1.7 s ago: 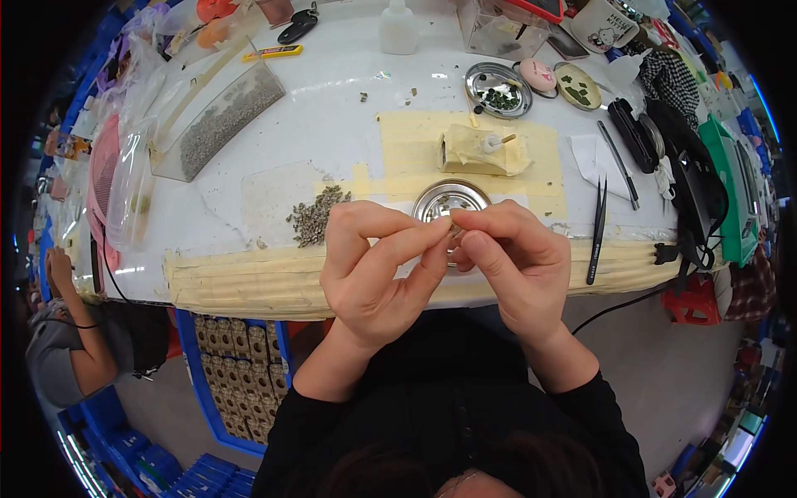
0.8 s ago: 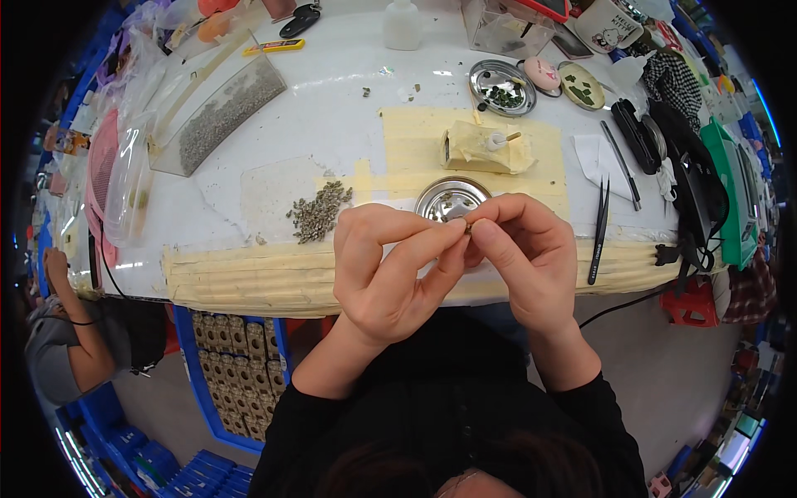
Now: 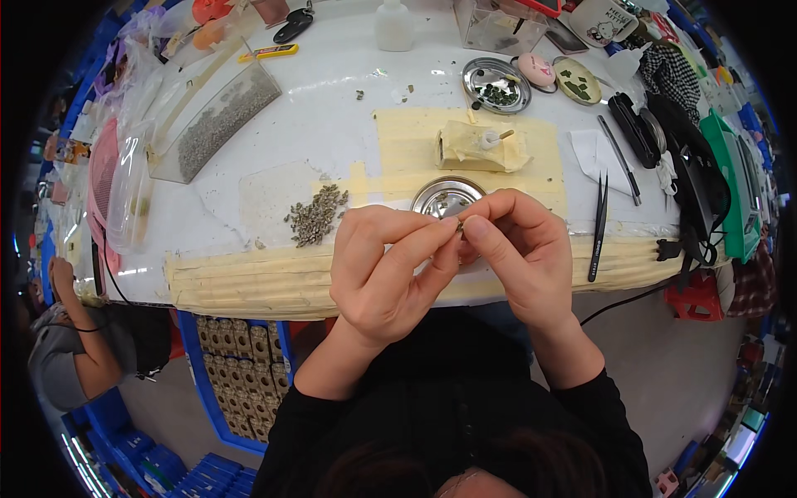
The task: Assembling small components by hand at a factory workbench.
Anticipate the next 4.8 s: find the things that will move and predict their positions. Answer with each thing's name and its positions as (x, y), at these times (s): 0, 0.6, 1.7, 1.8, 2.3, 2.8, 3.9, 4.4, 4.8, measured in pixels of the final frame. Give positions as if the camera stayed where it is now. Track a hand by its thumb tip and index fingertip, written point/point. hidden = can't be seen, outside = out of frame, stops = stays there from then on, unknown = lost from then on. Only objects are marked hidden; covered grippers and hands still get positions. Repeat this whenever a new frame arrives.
tiny metal setting: (458, 228) (449, 227) (446, 227) (451, 225) (452, 226) (453, 224) (437, 190) hidden hidden
tiny green stone: (461, 228) (452, 226) hidden hidden (455, 226) (456, 224) hidden hidden (497, 234)
left hand: (446, 233)/(448, 220) (441, 231)/(439, 219) (443, 233)/(437, 217) (443, 231)/(438, 217) (443, 234)/(441, 223) (443, 233)/(441, 220) (421, 210)/(421, 200) (335, 218)/(328, 212) (377, 221)/(370, 218)
right hand: (468, 228)/(463, 218) (461, 243)/(458, 215) (455, 242)/(457, 218) (457, 238)/(460, 212) (462, 238)/(451, 218) (467, 230)/(463, 204) (533, 221)/(539, 200) (537, 223)/(541, 205) (500, 250)/(504, 228)

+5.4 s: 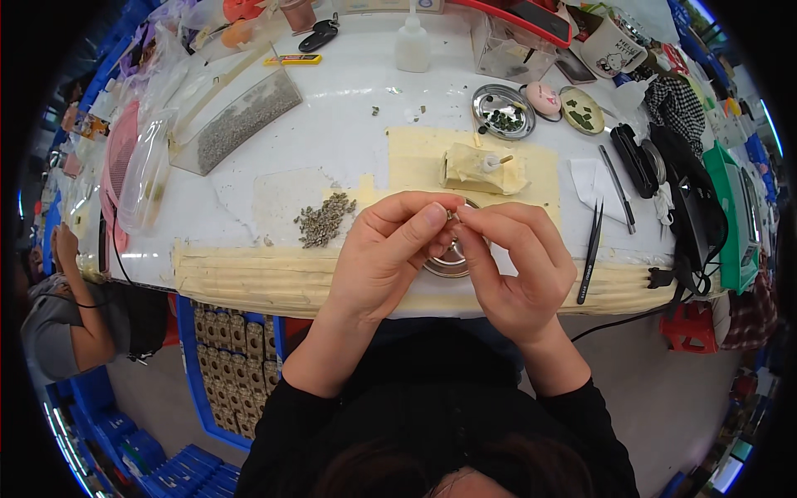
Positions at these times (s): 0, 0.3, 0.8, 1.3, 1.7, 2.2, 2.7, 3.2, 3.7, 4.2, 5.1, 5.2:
tiny metal setting: (450, 214) (452, 214) (456, 234) stops
tiny green stone: (456, 217) (457, 223) (460, 234) (461, 234) (462, 240) (464, 240) (468, 230) (461, 234) stops
left hand: (427, 208)/(453, 194) (433, 212)/(451, 203) (442, 246)/(449, 229) (448, 252)/(448, 224) (449, 257)/(450, 231) (448, 251)/(451, 230) (449, 249)/(446, 225) (446, 247)/(455, 225) (447, 253)/(452, 236) (449, 251)/(455, 235) (445, 248)/(447, 233) (446, 248)/(447, 230)
right hand: (463, 226)/(470, 208) (459, 224)/(464, 209) (464, 241)/(465, 223) (465, 244)/(464, 228) (465, 243)/(467, 231) (465, 246)/(466, 237) (469, 238)/(475, 225) (466, 243)/(474, 231) stops

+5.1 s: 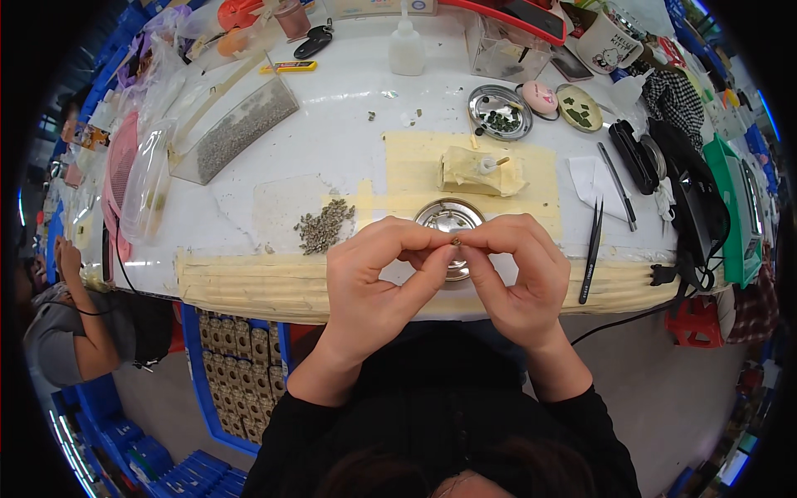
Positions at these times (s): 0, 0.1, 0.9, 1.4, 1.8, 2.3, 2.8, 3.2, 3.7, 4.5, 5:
needle applicator with tan handle: (502, 162) (502, 162) (502, 162) (502, 162) (518, 168) (495, 209) (492, 210) (490, 210) (490, 208) (539, 171) (517, 168)
tiny metal setting: (455, 242) (456, 239) (458, 244) (444, 221) (440, 225) stops
tiny green stone: (457, 240) (458, 238) (459, 243) (445, 221) (441, 225) stops
left hand: (444, 252)/(444, 238) (444, 252)/(445, 234) (445, 251)/(449, 235) (434, 228)/(434, 213) (430, 234)/(429, 219) (436, 239)/(437, 220) stops
right hand: (465, 246)/(465, 233) (464, 245)/(467, 232) (467, 246)/(469, 234) (518, 172)/(521, 155) (522, 176)/(528, 166) (505, 207)/(494, 193) (502, 208)/(491, 194) (503, 207)/(490, 195) (510, 201)/(490, 196) (546, 170)/(541, 165) (515, 170)/(526, 164)

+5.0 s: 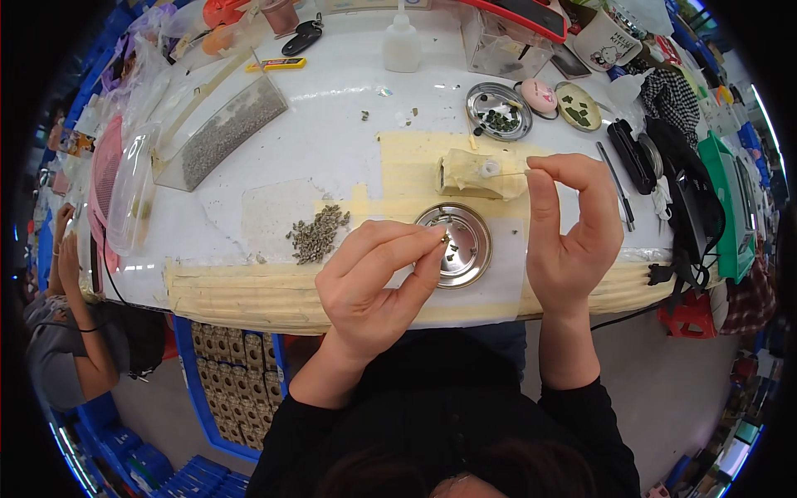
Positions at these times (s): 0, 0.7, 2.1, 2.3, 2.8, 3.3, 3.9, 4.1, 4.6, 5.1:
needle applicator with tan handle: (523, 173) (498, 221) (496, 158) stops
right hand: (520, 175)/(532, 169) (511, 218)/(501, 207) (510, 164)/(515, 151) (483, 215)/(484, 205) (452, 250)/(455, 245) (452, 265)/(449, 234) (457, 262)/(447, 247) (454, 262)/(456, 241) (453, 266)/(442, 243) (453, 264)/(455, 242)

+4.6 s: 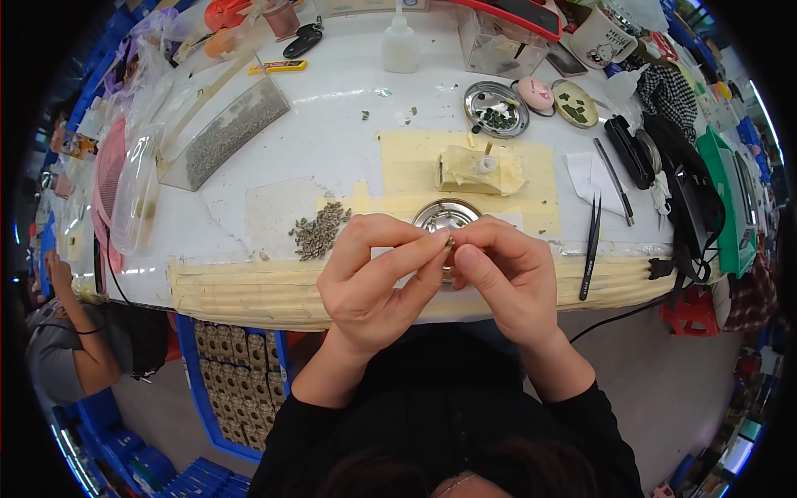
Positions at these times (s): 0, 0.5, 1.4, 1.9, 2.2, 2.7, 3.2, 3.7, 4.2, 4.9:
right hand: (453, 259)/(442, 237) (453, 258)/(454, 236) (452, 261)/(454, 235) (457, 259)/(465, 240) (451, 261)/(453, 239) (457, 263)/(465, 242) (451, 261)/(451, 243) (452, 260)/(458, 235) (460, 257)/(454, 245) (453, 262)/(452, 246)

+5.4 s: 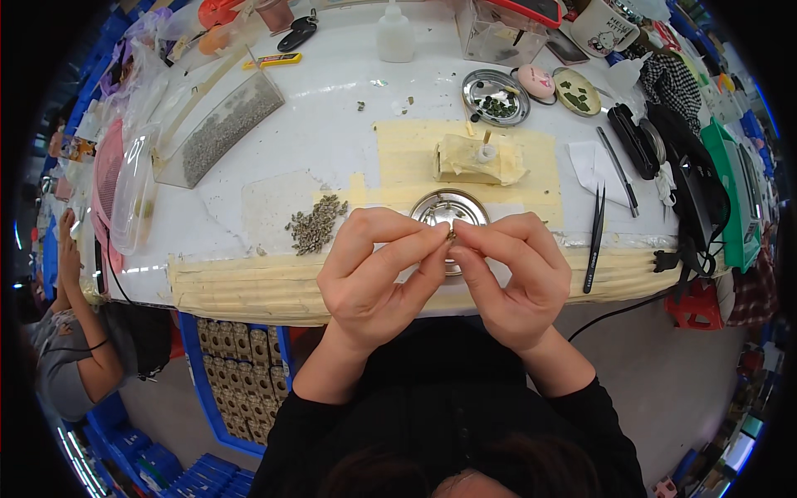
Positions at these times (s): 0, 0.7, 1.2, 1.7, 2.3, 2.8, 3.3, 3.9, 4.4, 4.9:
needle applicator with tan handle: (487, 138) (487, 138) (487, 138) (487, 138) (487, 136) (483, 138) (499, 203) (492, 202) stops
right hand: (451, 250)/(457, 228) (450, 252)/(458, 227) (454, 256)/(465, 237) (453, 251)/(459, 225) (495, 143)/(503, 133) (486, 144)/(497, 143) (501, 202)/(500, 195) (504, 198)/(494, 195) stops

